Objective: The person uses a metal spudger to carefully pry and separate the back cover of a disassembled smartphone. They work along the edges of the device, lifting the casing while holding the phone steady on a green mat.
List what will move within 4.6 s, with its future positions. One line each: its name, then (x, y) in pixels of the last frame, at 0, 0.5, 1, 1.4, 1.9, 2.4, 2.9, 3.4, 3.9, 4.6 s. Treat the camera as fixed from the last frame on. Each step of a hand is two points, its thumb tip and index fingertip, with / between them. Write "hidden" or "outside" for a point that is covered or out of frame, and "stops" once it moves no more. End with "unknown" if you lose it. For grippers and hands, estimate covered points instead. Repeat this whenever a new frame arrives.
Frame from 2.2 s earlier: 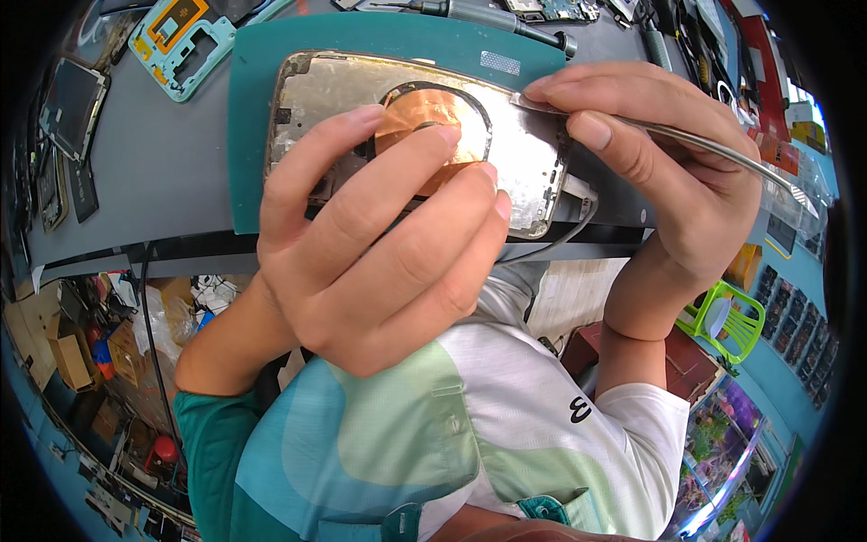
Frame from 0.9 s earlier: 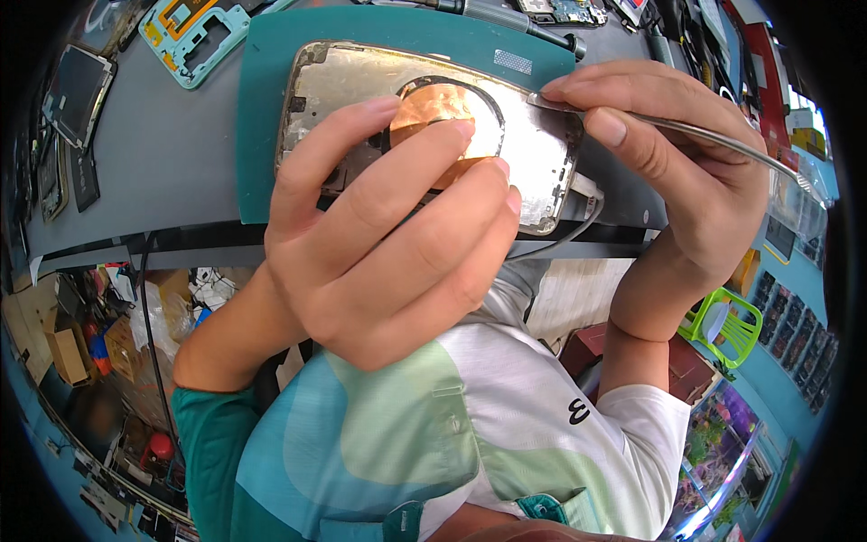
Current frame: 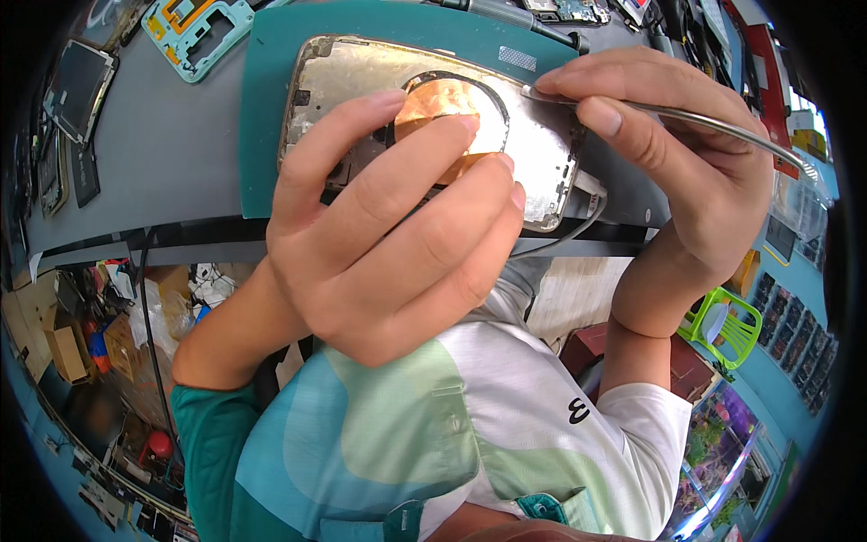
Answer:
metal scalpel-style spudger: (685, 117) (685, 117) (680, 111) (678, 108) (684, 111) (671, 103) (665, 96) (673, 107) (664, 97) (669, 100)
right hand: (596, 120)/(571, 86) (595, 118)/(570, 88) (596, 120)/(568, 88) (593, 110)/(568, 84) (597, 115)/(572, 83) (594, 116)/(566, 85) (582, 106)/(556, 80) (591, 115)/(565, 80) (582, 107)/(558, 78) (586, 103)/(560, 77)

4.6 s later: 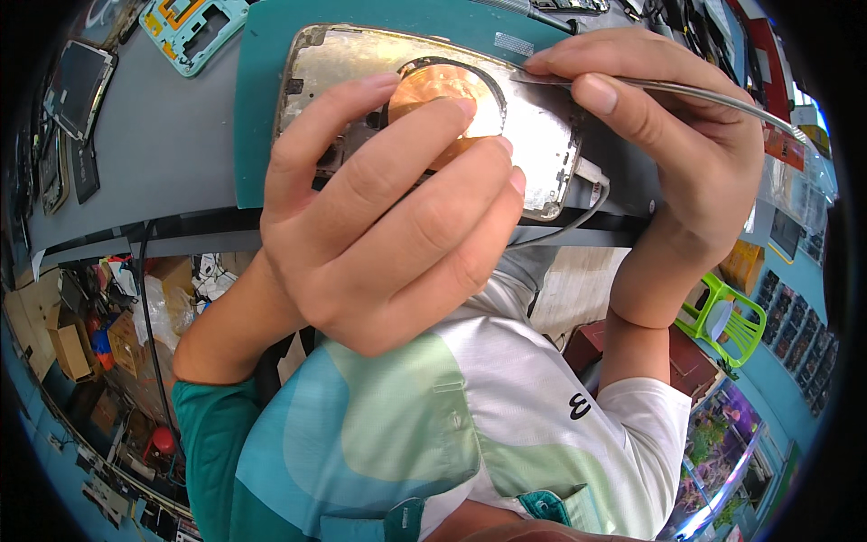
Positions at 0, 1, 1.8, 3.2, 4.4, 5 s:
metal scalpel-style spudger: (675, 88) (678, 87) (666, 85) (667, 78) (657, 89) (667, 89)
right hand: (590, 91)/(564, 65) (593, 89)/(567, 64) (576, 82)/(553, 59) (575, 78)/(551, 57) (569, 90)/(542, 62) (584, 88)/(557, 58)

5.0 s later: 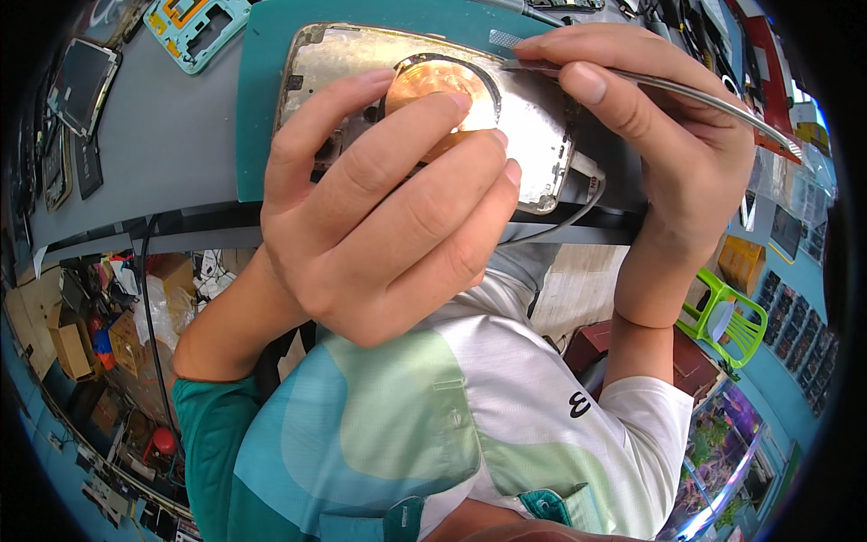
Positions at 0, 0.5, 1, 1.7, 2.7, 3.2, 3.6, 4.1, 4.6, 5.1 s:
metal scalpel-style spudger: (661, 83) (667, 87) (664, 92) (653, 100) (657, 85) (653, 77) (659, 81) (649, 70) (657, 76) (651, 73)
right hand: (578, 83)/(551, 54) (581, 84)/(558, 58) (578, 91)/(553, 58) (572, 99)/(548, 61) (575, 87)/(546, 59) (563, 85)/(534, 54) (568, 83)/(543, 54) (554, 79)/(527, 54) (564, 77)/(541, 53) (566, 86)/(540, 51)

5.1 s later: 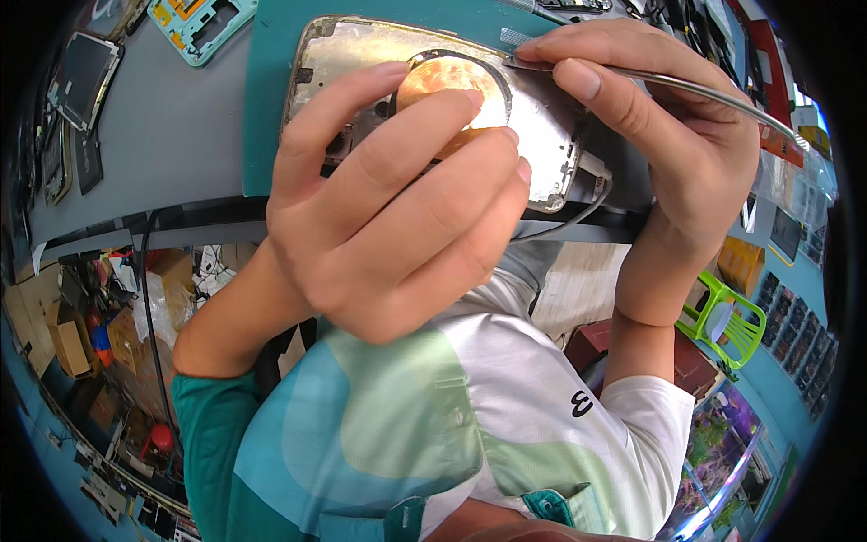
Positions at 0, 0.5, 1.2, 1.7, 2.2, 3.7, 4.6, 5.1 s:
metal scalpel-style spudger: (668, 80) (630, 161) (594, 151) (682, 150) (751, 162) (752, 214) (730, 161) (668, 155)
left hand: (457, 197)/(513, 172) (454, 204)/(508, 172) (466, 200)/(517, 169) (464, 197)/(520, 170) (463, 201)/(518, 171) (476, 224)/(511, 225) (468, 203)/(523, 195) (470, 196)/(525, 189)
right hand: (584, 88)/(559, 52) (531, 65)/(547, 18) (527, 48)/(544, 30) (620, 26)/outside (705, 67)/(696, 27) (742, 267)/(807, 155) (751, 202)/(735, 132) (668, 173)/(660, 142)

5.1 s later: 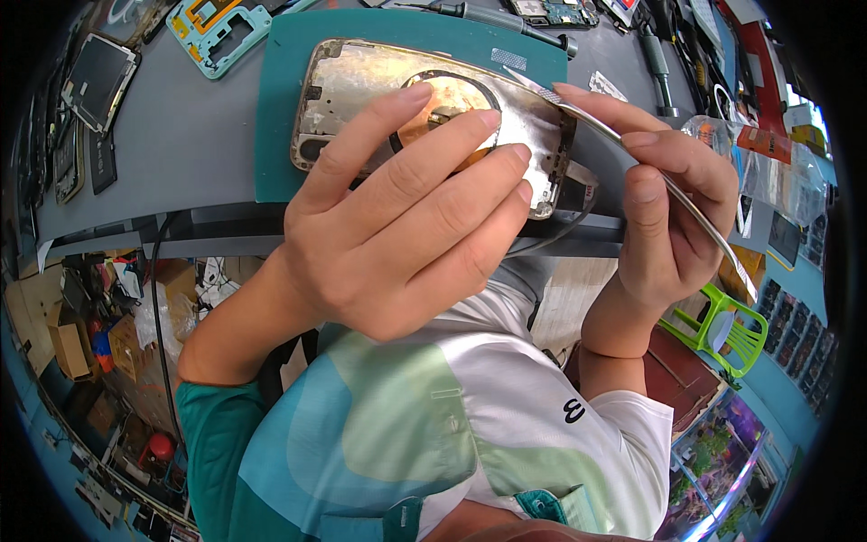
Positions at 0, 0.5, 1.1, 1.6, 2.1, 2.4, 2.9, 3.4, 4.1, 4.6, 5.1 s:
metal scalpel-style spudger: (639, 154) (641, 149) (643, 144) (634, 166) (602, 186) (595, 190) (603, 175) (614, 175) (617, 159) (626, 152) (635, 155)
left hand: (458, 205)/(508, 195) (458, 202)/(508, 194) (457, 201)/(506, 192) (455, 209)/(507, 193) (456, 208)/(507, 191) (458, 205)/(507, 191) (460, 204)/(509, 194) (460, 206)/(511, 193) (464, 201)/(509, 194) (459, 175)/(520, 145) (477, 127)/(524, 85)
right hand: (639, 171)/(632, 143) (635, 149)/(629, 131) (628, 138)/(625, 120) (598, 166)/(604, 136) (564, 193)/(568, 164) (563, 206)/(558, 162) (573, 189)/(579, 140) (578, 198)/(591, 129) (616, 163)/(590, 124) (651, 144)/(592, 133) (652, 132)/(593, 122)

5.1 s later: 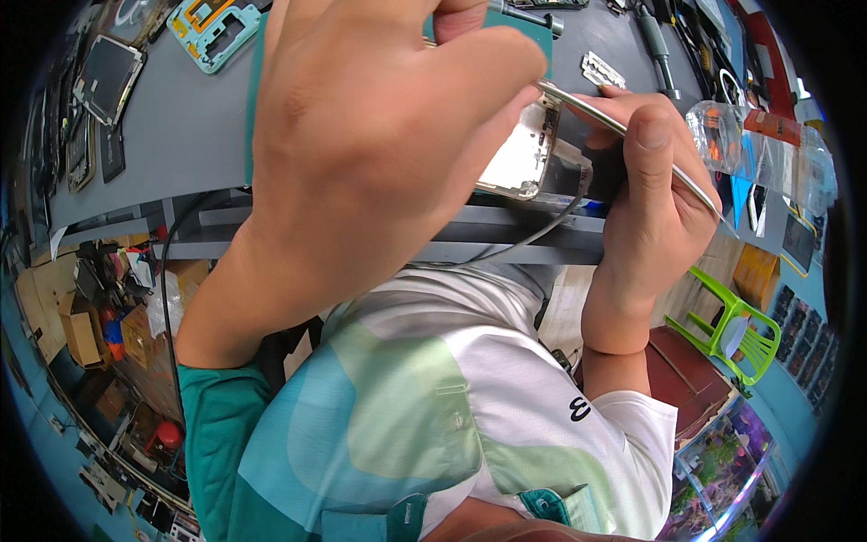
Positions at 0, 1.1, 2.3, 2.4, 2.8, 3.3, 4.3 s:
metal scalpel-style spudger: (630, 135) (618, 112) (644, 117) (640, 115) (628, 131) (636, 145) (629, 154)
left hand: (464, 111)/(504, 64) (515, 191)/(545, 184) (516, 301)/(531, 283) (530, 292)/(543, 268) (533, 282)/(525, 222) (513, 239)/(527, 186) (507, 236)/(517, 192)
right hand: (644, 109)/(587, 104) (626, 130)/(629, 103) (651, 132)/(663, 113) (649, 134)/(660, 113) (638, 148)/(652, 122) (644, 163)/(665, 138) (636, 169)/(652, 143)

